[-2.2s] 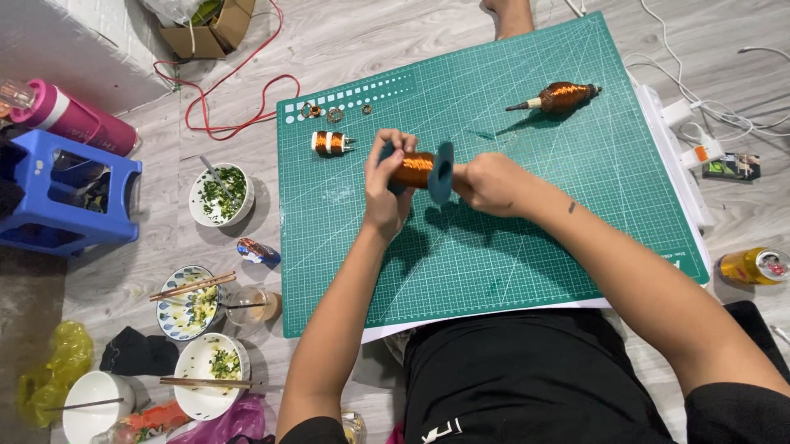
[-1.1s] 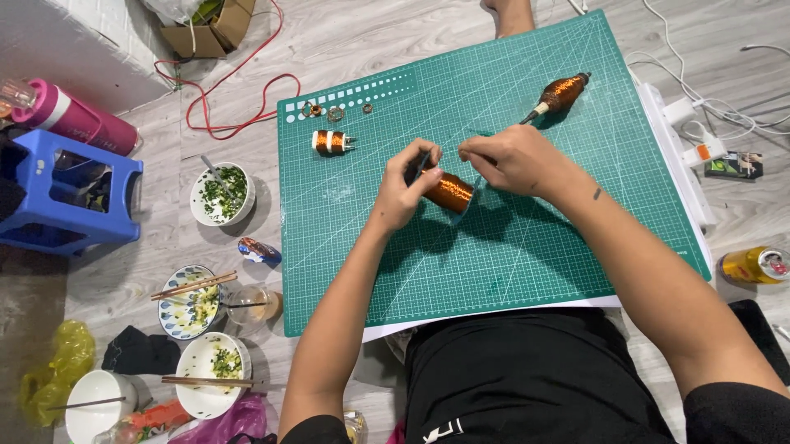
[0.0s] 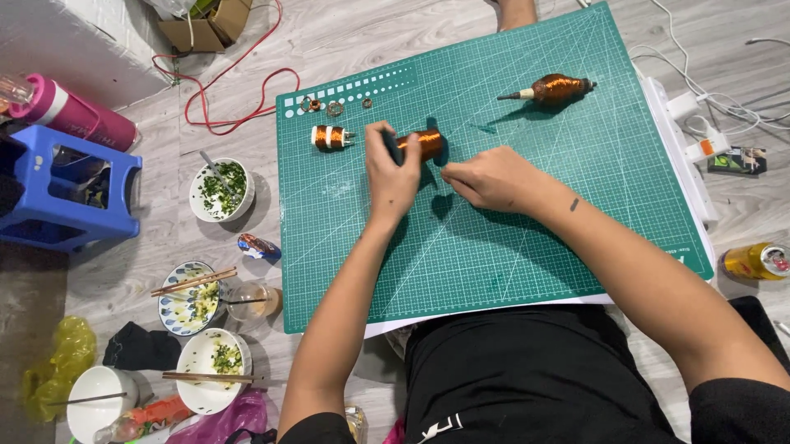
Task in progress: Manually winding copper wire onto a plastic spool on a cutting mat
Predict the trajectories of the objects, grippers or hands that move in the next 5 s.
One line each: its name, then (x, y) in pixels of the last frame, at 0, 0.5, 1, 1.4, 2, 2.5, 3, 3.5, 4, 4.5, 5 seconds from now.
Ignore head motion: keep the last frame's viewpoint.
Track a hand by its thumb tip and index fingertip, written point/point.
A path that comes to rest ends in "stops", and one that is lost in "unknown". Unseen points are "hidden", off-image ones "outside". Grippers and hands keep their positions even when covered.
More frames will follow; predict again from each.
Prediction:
blue plastic spool of copper wire: (418, 146) (433, 156) (431, 149) (418, 153) (416, 155) (423, 158) (418, 153) (423, 154) (425, 157) (430, 159) (418, 154)
left hand: (414, 136)/(398, 134) (450, 165)/(436, 114) (455, 165)/(431, 132) (449, 165)/(443, 156) (444, 163)/(441, 160) (449, 162)/(443, 163) (448, 156)/(435, 161) (450, 153)/(437, 159) (452, 158)/(437, 163) (451, 168)/(440, 161) (445, 161)/(434, 149)
right hand: (456, 177)/(449, 175) (465, 156)/(469, 157) (466, 152)/(465, 151) (455, 157)/(451, 159) (463, 156)/(458, 153) (463, 158)/(452, 156) (462, 162)/(453, 159) (465, 158)/(461, 154) (462, 157)/(460, 154) (468, 164)/(458, 157) (468, 163)/(463, 161)

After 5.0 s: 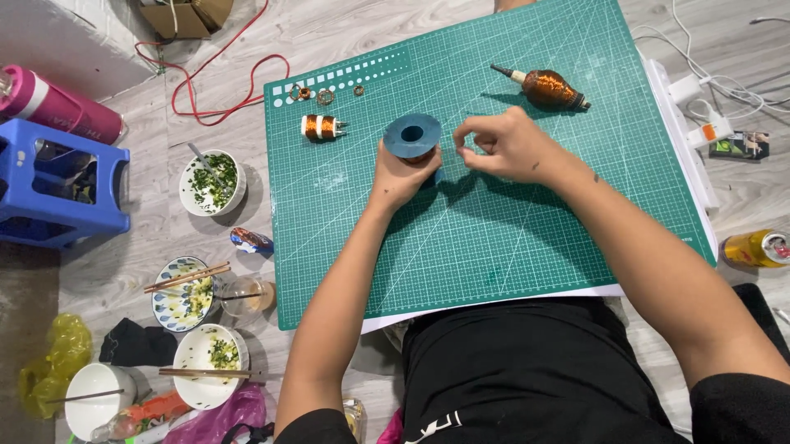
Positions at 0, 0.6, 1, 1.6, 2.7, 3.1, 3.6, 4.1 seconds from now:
blue plastic spool of copper wire: (413, 142) (422, 145) (426, 145) (429, 143) (442, 159) (442, 157) (425, 146) (408, 146)
left hand: (441, 149)/(431, 137) (445, 150)/(434, 152) (450, 152)/(435, 158) (458, 152)/(440, 148) (455, 160)/(446, 147) (460, 164)/(446, 150) (455, 156)/(434, 149) (437, 152)/(434, 149)
right hand: (466, 151)/(461, 148) (458, 160)/(459, 147) (456, 159)/(459, 142) (458, 158)/(460, 143) (454, 155)/(445, 137) (450, 158)/(448, 134) (458, 155)/(453, 125) (446, 150)/(445, 150)

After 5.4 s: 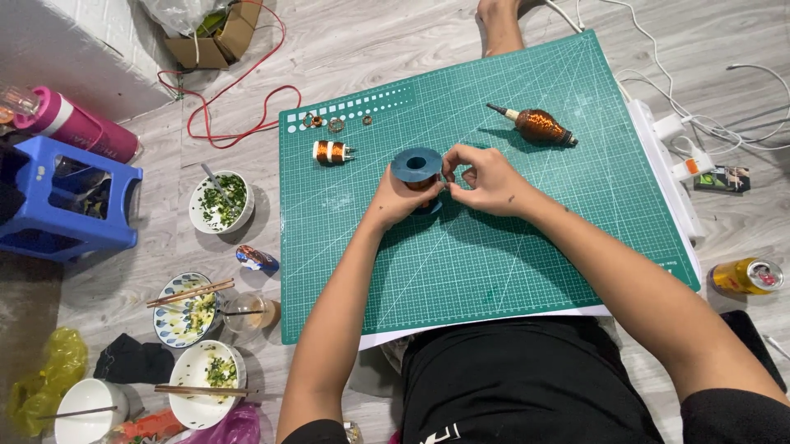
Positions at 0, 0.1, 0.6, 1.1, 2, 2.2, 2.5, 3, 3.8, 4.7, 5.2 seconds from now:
left hand: (448, 183)/(437, 175) (446, 191)/(438, 170) (438, 190)/(438, 168) (444, 192)/(440, 175) (445, 191)/(440, 175) (448, 188)/(441, 173) (450, 188)/(442, 168) (449, 188)/(438, 164) (448, 181)/(434, 162) (443, 182)/(426, 160) (453, 187)/(439, 177)
right hand: (453, 185)/(445, 171) (455, 184)/(446, 168) (459, 176)/(448, 165) (462, 179)/(452, 171) (452, 184)/(455, 177) (452, 186)/(450, 176) (452, 192)/(450, 183) (460, 193)/(454, 183) (461, 188)/(448, 169) (476, 166)/(464, 148) (453, 186)/(452, 174)

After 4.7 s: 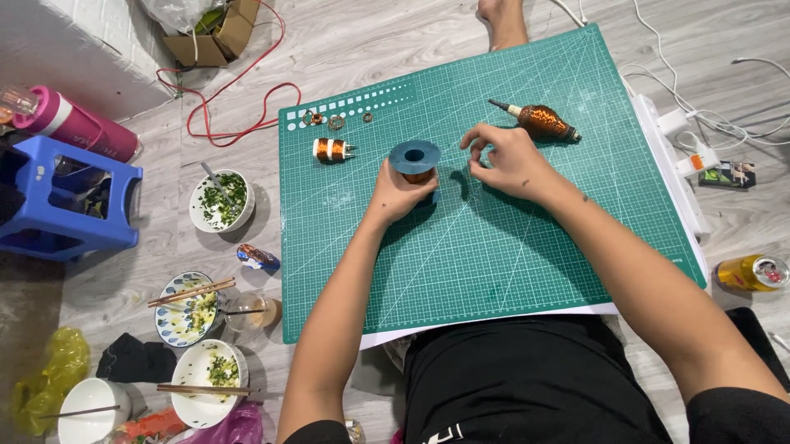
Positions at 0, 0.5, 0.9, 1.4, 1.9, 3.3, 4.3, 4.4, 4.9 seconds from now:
blue plastic spool of copper wire: (416, 166) (429, 171) (426, 170) (420, 172) (422, 171) (416, 170) (427, 182) (429, 182) (437, 191)
left hand: (443, 180)/(426, 158) (454, 185)/(439, 175) (452, 181)/(436, 176) (445, 185)/(441, 172) (446, 187)/(436, 163) (436, 160)/(435, 160) (431, 172)/(428, 143) (430, 171)/(429, 145) (424, 178)/(436, 158)
right hand: (477, 163)/(465, 145) (454, 184)/(452, 171) (451, 183)/(454, 167) (451, 179)/(449, 180) (451, 184)/(454, 180) (451, 169)/(447, 167) (455, 170)/(449, 168) (455, 169)/(449, 168) (462, 162)/(451, 166)

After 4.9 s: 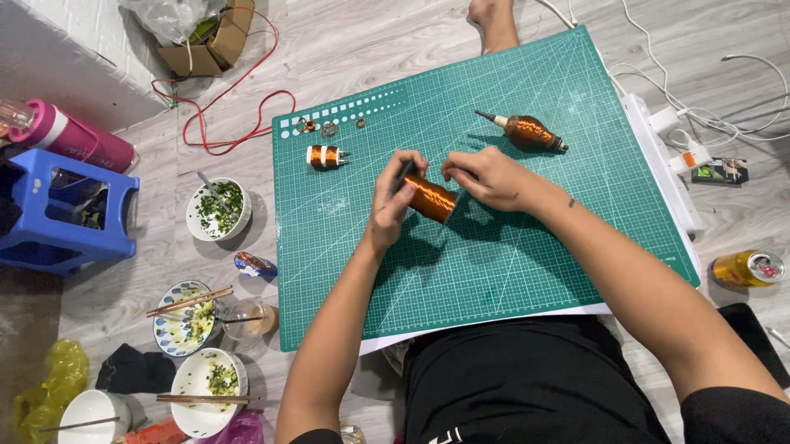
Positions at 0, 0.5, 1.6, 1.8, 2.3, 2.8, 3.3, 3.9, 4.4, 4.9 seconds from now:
blue plastic spool of copper wire: (428, 197) (412, 156) (447, 199) (448, 198) (452, 199) (442, 200) (412, 179) (308, 147) (266, 146) (363, 180)
copper-wound spindle with metal shaft: (527, 133) (527, 133) (527, 133) (527, 133) (505, 150) (487, 164) (493, 164) (505, 140) (524, 124) (524, 133)
left hand: (415, 186)/(427, 165) (420, 157)/(389, 154) (436, 219)/(440, 186) (445, 221)/(449, 182) (445, 215)/(447, 181) (441, 218)/(439, 184) (424, 195)/(415, 168) (336, 146)/(312, 129) (298, 155)/(275, 132) (389, 204)/(377, 162)
right hand: (453, 169)/(443, 173) (448, 183)/(443, 182) (455, 166)/(454, 156) (455, 166)/(456, 153) (459, 159)/(459, 144) (477, 190)/(493, 143) (512, 181)/(504, 153) (532, 146)/(527, 132) (548, 140)/(542, 109) (448, 166)/(419, 120)

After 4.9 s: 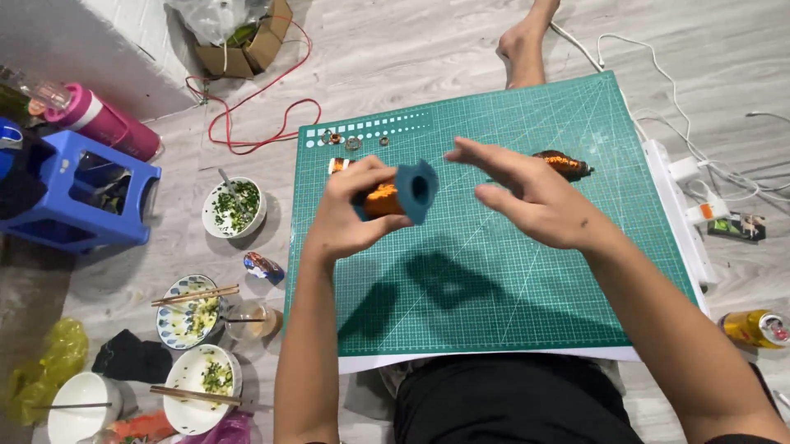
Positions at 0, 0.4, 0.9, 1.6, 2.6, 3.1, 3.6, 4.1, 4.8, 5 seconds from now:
blue plastic spool of copper wire: (393, 196) (410, 173) (429, 187) (455, 231) (430, 216) (452, 229) (412, 195) (436, 182) (447, 202) (444, 198)
left hand: (416, 221)/(407, 179) (426, 186)/(423, 170) (447, 195)/(409, 167) (443, 212)/(454, 204) (416, 197)/(423, 190) (449, 214)/(444, 206) (397, 180)/(401, 175) (440, 189)/(415, 179) (443, 222)/(444, 163) (446, 220)/(439, 164)
right hand: (480, 191)/(455, 143) (458, 195)/(443, 192) (469, 205)/(463, 199) (477, 181)/(469, 182) (470, 216)/(465, 219) (472, 197)/(468, 198) (464, 208)/(463, 219) (464, 210)/(467, 214) (465, 206)/(462, 200) (468, 206)/(465, 200)

